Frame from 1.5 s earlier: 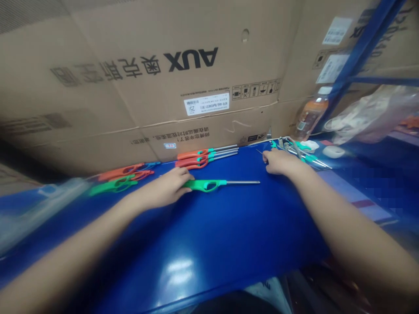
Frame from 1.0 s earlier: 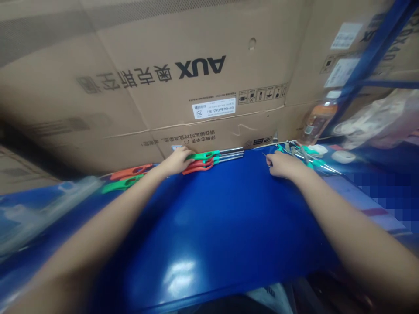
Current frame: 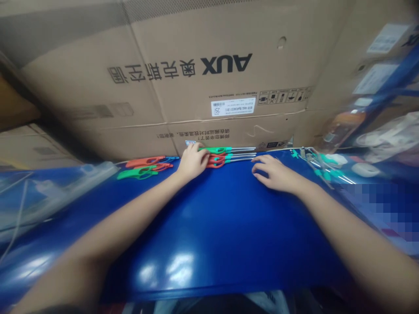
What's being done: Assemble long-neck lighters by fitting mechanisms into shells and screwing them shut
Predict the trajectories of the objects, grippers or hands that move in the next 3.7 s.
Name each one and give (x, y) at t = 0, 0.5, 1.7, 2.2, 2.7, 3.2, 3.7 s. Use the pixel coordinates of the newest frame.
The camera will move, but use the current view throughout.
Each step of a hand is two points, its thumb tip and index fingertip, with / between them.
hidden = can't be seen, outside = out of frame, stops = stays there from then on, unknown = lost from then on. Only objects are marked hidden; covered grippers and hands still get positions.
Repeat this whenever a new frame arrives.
green lighter shell half (cover): (137, 174) (137, 174) (175, 189) (207, 199) (214, 197) stops
green lighter shell half (base): (137, 175) (137, 175) (175, 192) (207, 201) (214, 201) (220, 213) (216, 219)
left hand: (207, 155)/(209, 156) (178, 174)/(179, 168) (173, 196)/(174, 197) (199, 205)/(203, 188) (202, 204)/(201, 195) (204, 205)/(200, 196) (205, 221)/(210, 209)
right hand: (255, 174)/(254, 175) (247, 184)/(245, 187) (240, 194)/(236, 195) (230, 210)/(228, 207) (231, 206)/(235, 201) (238, 203)/(249, 207) (233, 209)/(228, 204)

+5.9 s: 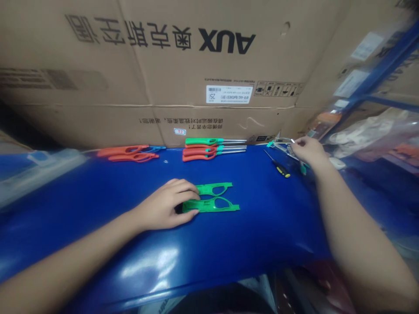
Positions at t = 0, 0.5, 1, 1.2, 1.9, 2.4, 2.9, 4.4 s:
green lighter shell half (cover): (211, 188) (211, 188) (211, 188) (197, 186) stops
green lighter shell half (base): (209, 206) (207, 205) (198, 205) (196, 204) (198, 203) (199, 203) (200, 203) (199, 209)
metal lighter neck with teal collar and tube: hidden (275, 148) (240, 182) (235, 185) (232, 192) (232, 186) (230, 183) (232, 198)
left hand: (196, 211)/(202, 203) (193, 213)/(197, 204) (188, 214)/(183, 204) (191, 215)/(189, 198) (193, 198)/(203, 189) (198, 202)/(206, 193) (198, 200)/(203, 192) (195, 201)/(203, 197)

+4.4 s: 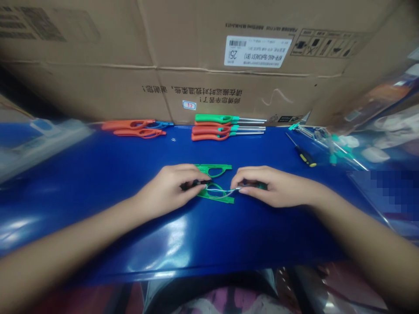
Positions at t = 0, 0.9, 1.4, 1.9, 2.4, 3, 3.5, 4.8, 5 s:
green lighter shell half (base): (209, 194) (208, 188) (207, 189) (207, 188) (206, 188) (206, 184) (208, 184) stops
right hand: (242, 191)/(233, 193) (236, 192)/(233, 193) (234, 193)/(230, 194) (235, 192)/(228, 190) (232, 192)/(227, 189) (234, 188)/(228, 190) (234, 190)/(230, 189) (238, 189)/(235, 187) (239, 190)/(235, 187)

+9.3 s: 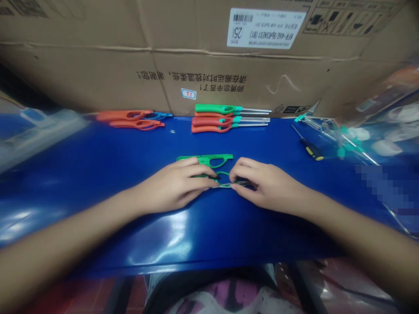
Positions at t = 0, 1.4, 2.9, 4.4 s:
metal lighter neck with teal collar and tube: (247, 183) (244, 184) (245, 184) (261, 187)
right hand: (235, 186)/(234, 185) (234, 187)/(231, 190) (237, 186)/(233, 187) (279, 136)/(277, 132)

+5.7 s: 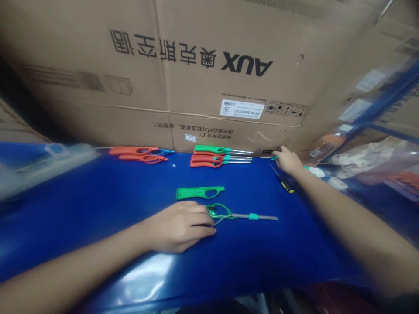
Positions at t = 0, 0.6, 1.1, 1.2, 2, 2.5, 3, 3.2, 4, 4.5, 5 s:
green lighter shell half (base): (211, 212) (209, 212) (211, 212) (210, 211) (209, 215) stops
metal lighter neck with teal collar and tube: (249, 216) (249, 216) (249, 216) (249, 216) (244, 213) (241, 212) (241, 211) (241, 211) (240, 216) (240, 217) (239, 213)
small teal plastic trigger: (274, 158) (228, 190) (230, 194) (231, 193) (222, 209) (218, 214) stops
left hand: (205, 233)/(220, 234) (205, 218)/(218, 214) (205, 218)/(213, 212) (204, 215)/(214, 210) (208, 222)/(213, 212) (209, 223)/(213, 214) (209, 224)/(213, 215) (209, 225)/(214, 215) (210, 224)/(221, 213) stops
right hand: (271, 158)/(270, 156) (226, 190)/(226, 187) (230, 190)/(231, 189) (232, 191)/(231, 189) (232, 212)/(232, 213) (226, 218)/(228, 220) (227, 218)/(229, 221) (228, 217)/(229, 221) (227, 218)/(228, 223) (227, 218)/(227, 222) (226, 216)/(226, 219)

